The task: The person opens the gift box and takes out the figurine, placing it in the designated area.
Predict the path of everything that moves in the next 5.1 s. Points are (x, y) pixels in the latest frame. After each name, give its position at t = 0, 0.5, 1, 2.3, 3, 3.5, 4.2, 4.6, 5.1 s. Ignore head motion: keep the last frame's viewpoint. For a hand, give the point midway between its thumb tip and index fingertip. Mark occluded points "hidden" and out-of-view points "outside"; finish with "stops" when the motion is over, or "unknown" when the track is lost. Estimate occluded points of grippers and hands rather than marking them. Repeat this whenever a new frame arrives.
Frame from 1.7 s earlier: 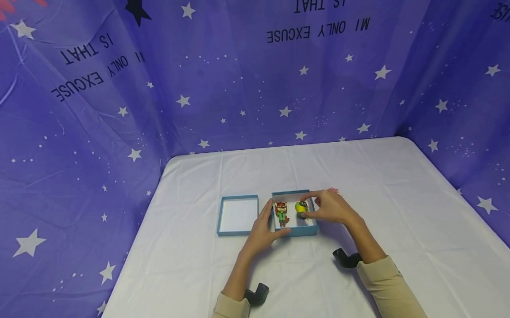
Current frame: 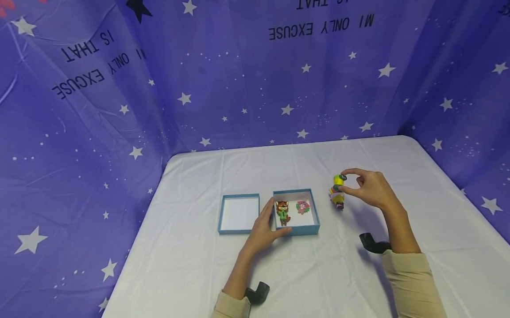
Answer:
yellow minion figurine: (339, 182) (350, 184) (356, 189) (356, 196) stops
right hand: (341, 183) (351, 184) (358, 190) (358, 195) (357, 193) (349, 189) (313, 197) (302, 202) (299, 204)

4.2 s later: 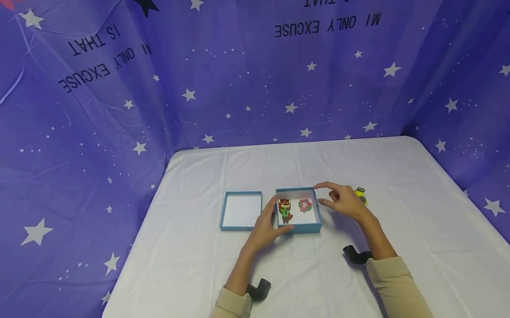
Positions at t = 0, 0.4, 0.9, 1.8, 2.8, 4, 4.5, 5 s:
right hand: (316, 195) (305, 201) (302, 203) (304, 205) stops

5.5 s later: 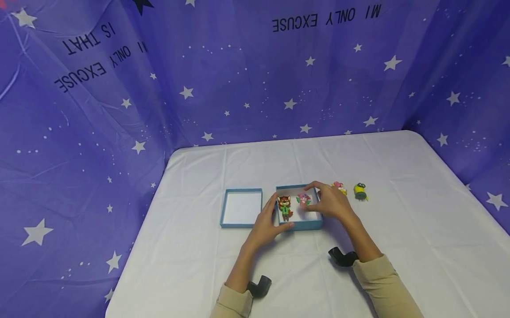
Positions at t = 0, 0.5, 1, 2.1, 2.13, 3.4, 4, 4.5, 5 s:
pink and green flat figurine: (304, 199) (306, 192) (314, 189) (346, 196) (346, 197) (348, 218) stops
right hand: (304, 200) (305, 193) (315, 190) (344, 196) (345, 196) (346, 219) (347, 222) (348, 222) (349, 209)

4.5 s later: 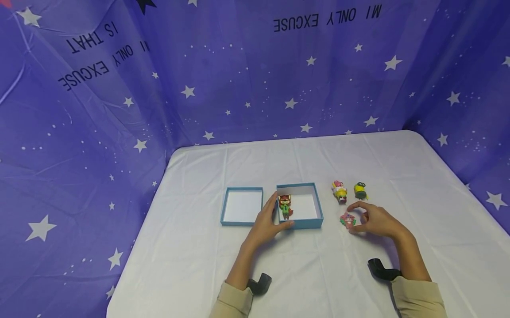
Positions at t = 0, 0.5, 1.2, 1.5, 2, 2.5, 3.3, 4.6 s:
right hand: (348, 221) (349, 208) (302, 195) (288, 197) (283, 202) (283, 206) (284, 207) (286, 202)

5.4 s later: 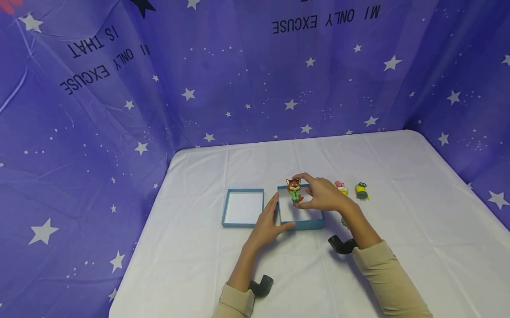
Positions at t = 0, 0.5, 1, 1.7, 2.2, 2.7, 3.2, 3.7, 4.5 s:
fox figurine in green shirt: (295, 191) (309, 186) (330, 184) (357, 191) (371, 201) (371, 211) (370, 215) stops
right hand: (294, 193) (307, 188) (330, 186) (356, 193) (370, 202) (370, 213) (370, 216) stops

